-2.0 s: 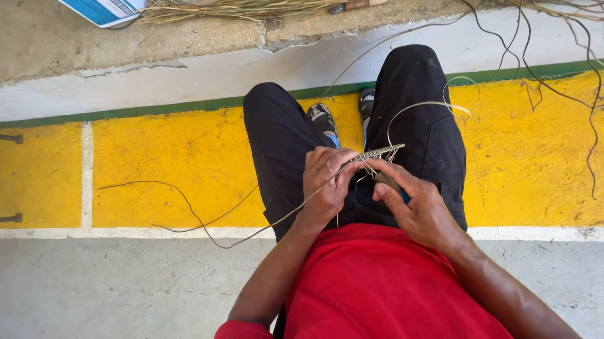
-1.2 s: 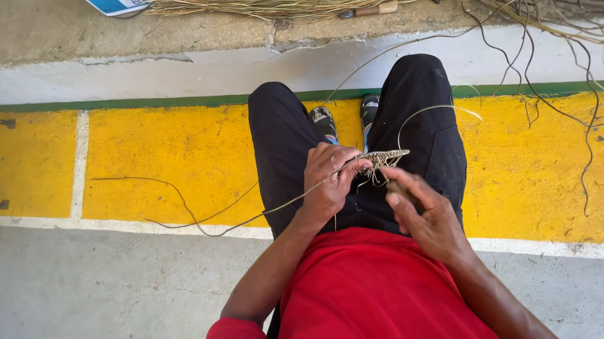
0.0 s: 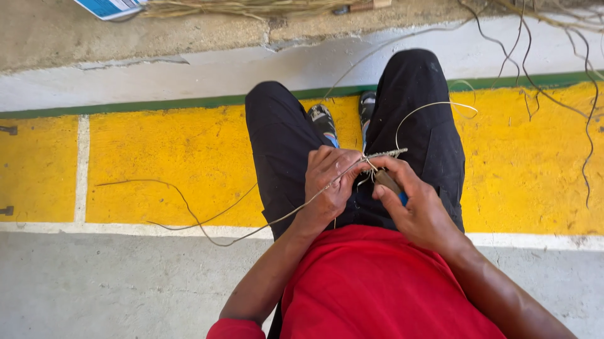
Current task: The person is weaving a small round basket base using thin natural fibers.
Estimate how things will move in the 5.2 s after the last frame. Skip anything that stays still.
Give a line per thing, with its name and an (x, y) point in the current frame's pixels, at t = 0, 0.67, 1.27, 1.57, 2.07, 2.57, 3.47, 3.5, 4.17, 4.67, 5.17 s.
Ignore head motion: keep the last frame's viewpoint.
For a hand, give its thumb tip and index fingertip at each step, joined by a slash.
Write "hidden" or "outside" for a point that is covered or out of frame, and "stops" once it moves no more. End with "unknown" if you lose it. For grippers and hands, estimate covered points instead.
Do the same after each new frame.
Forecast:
round woven basket base: (374, 157) (371, 156) (371, 155) (368, 156) (369, 157) (355, 151) (361, 174) (361, 174) (360, 174) (360, 175) (374, 191)
blue-handled awl: (388, 183) (379, 177) (375, 178) (372, 185) (373, 186) (387, 207) (405, 216) stops
pale weaving fiber strand: (442, 103) (442, 103) (442, 103) (442, 103) (442, 103) (413, 74) (427, 99) stops
left hand: (366, 164)/(361, 153) (362, 166)/(357, 152) (358, 166)/(353, 155) (355, 163)/(353, 151) (356, 166)/(352, 155) (333, 148)/(327, 140) (347, 158)/(352, 153) (347, 158)/(351, 153) (346, 157)/(347, 155) (319, 189)/(313, 186) (363, 177)/(364, 170)
right hand: (380, 187)/(374, 160) (379, 186)/(370, 165) (375, 186)/(364, 165) (371, 193)/(364, 161) (369, 193)/(362, 162) (385, 221)/(379, 189) (388, 169)/(390, 160) (388, 169)/(390, 160) (384, 168)/(384, 159) (389, 168)/(391, 158) (400, 171)/(391, 169)

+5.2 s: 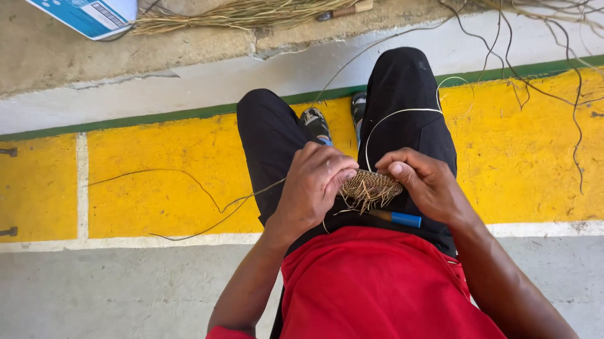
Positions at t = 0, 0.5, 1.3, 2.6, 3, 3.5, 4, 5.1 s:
round woven basket base: (366, 187) (350, 195) (346, 198) (351, 189) (350, 186) (349, 181) (364, 193) (370, 178)
pale weaving fiber strand: (412, 110) (421, 158) (391, 172) (431, 167) (425, 159) (418, 149) (405, 128) (381, 150)
left hand: (354, 174)/(354, 166) (322, 214)/(320, 202) (333, 196)/(325, 190) (351, 211)/(330, 198) (351, 208)/(329, 215) (360, 199)/(340, 200) (351, 192)/(355, 184) (360, 158)/(368, 148)
right hand: (392, 167)/(383, 166) (386, 217)/(371, 204) (377, 222)/(366, 212) (370, 218)/(373, 199) (369, 212)/(369, 201) (367, 202)/(370, 193) (381, 195)/(380, 184) (385, 132)/(384, 126)

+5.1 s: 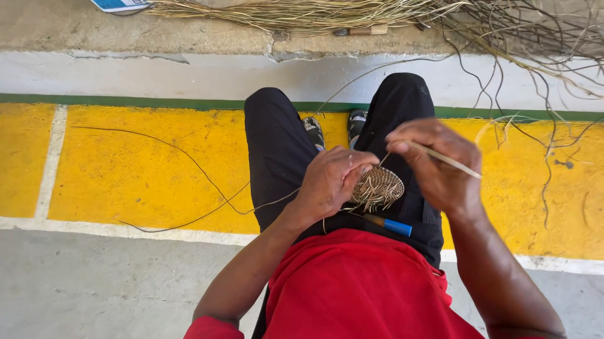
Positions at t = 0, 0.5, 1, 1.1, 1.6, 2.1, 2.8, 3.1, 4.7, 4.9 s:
round woven basket base: (372, 186) (367, 184) (361, 179) (362, 178) (363, 185) (367, 179) (365, 181) (367, 182) (371, 188) (369, 190)
pale weaving fiber strand: (425, 150) (473, 128) (446, 113) (402, 97) (375, 123) (431, 139) (386, 89) (379, 65) (415, 161) (386, 85)
left hand: (364, 167)/(373, 158) (365, 159)/(377, 152) (362, 150)/(358, 142) (362, 149)/(360, 141) (370, 153)/(376, 145) (362, 145)/(366, 146) (361, 159)/(361, 156) (361, 163)/(366, 151) (357, 177)/(382, 159) (359, 175)/(373, 151)
right hand: (397, 143)/(397, 137) (544, 104)/(523, 107) outside (564, 94)/(560, 86) (382, 163)/(378, 165) (493, 137)/(498, 145) (387, 171)/(391, 168) (384, 167)/(385, 166) (428, 129)/(443, 111) (391, 180)/(393, 172)

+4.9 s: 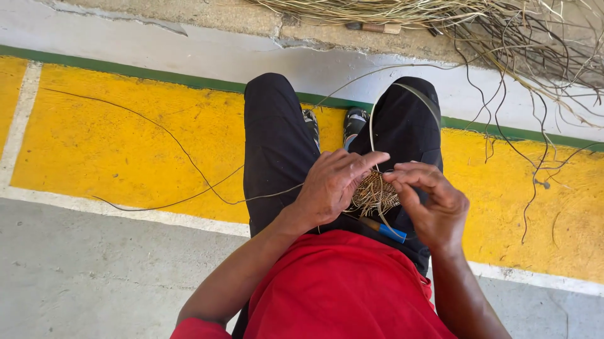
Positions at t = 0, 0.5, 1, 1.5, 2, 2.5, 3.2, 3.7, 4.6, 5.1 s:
round woven basket base: (373, 193) (370, 193) (370, 194) (370, 195) (379, 196) (381, 203) (383, 201) (379, 200) (377, 196) (374, 197)
pale weaving fiber strand: (406, 87) (421, 95) (421, 99) (422, 112) (397, 161) (420, 177) (422, 240) (443, 203) (424, 242) (423, 152)
left hand: (364, 176)/(383, 153) (369, 174)/(373, 156) (370, 176)/(372, 163) (368, 177)/(367, 172) (366, 184)/(370, 178) (369, 187)/(372, 181) (371, 187)/(375, 182) (366, 184)/(380, 176) (368, 180)/(384, 173) (367, 179)/(382, 171)
right hand: (397, 185)/(400, 177) (383, 183)/(387, 178) (381, 184)/(386, 177) (379, 190)/(383, 183) (371, 154)/(371, 157) (385, 133)/(379, 140) (395, 107)/(390, 109) (420, 153)/(411, 147) (389, 141)/(382, 141) (383, 161)/(371, 152)

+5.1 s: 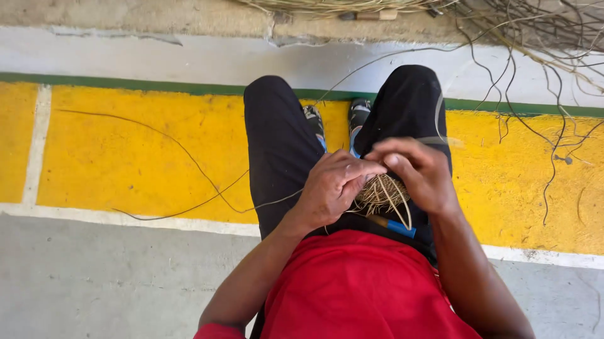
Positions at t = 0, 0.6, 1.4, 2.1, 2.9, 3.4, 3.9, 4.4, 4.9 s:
round woven basket base: (377, 192) (381, 190) (367, 189) (373, 180) (374, 182) (368, 190) (377, 198) stops
pale weaving fiber strand: (425, 141) (369, 101) (370, 133) (367, 56) (365, 59) (371, 84) (448, 300) (446, 289) (438, 267)
left hand: (368, 174)/(382, 166) (371, 177)/(383, 173) (371, 168)/(375, 152) (359, 145)/(366, 140) (365, 155)/(367, 151) (368, 174)/(363, 161) (367, 184)/(364, 177) (373, 184)/(377, 175) (367, 180)/(382, 172)
right hand: (384, 155)/(372, 146) outside (387, 171)/(377, 169) (426, 164)/(429, 158) (403, 157)/(407, 153) (383, 173)/(382, 166) (379, 165)/(373, 165) (396, 168)/(390, 162) (383, 162)/(378, 160)

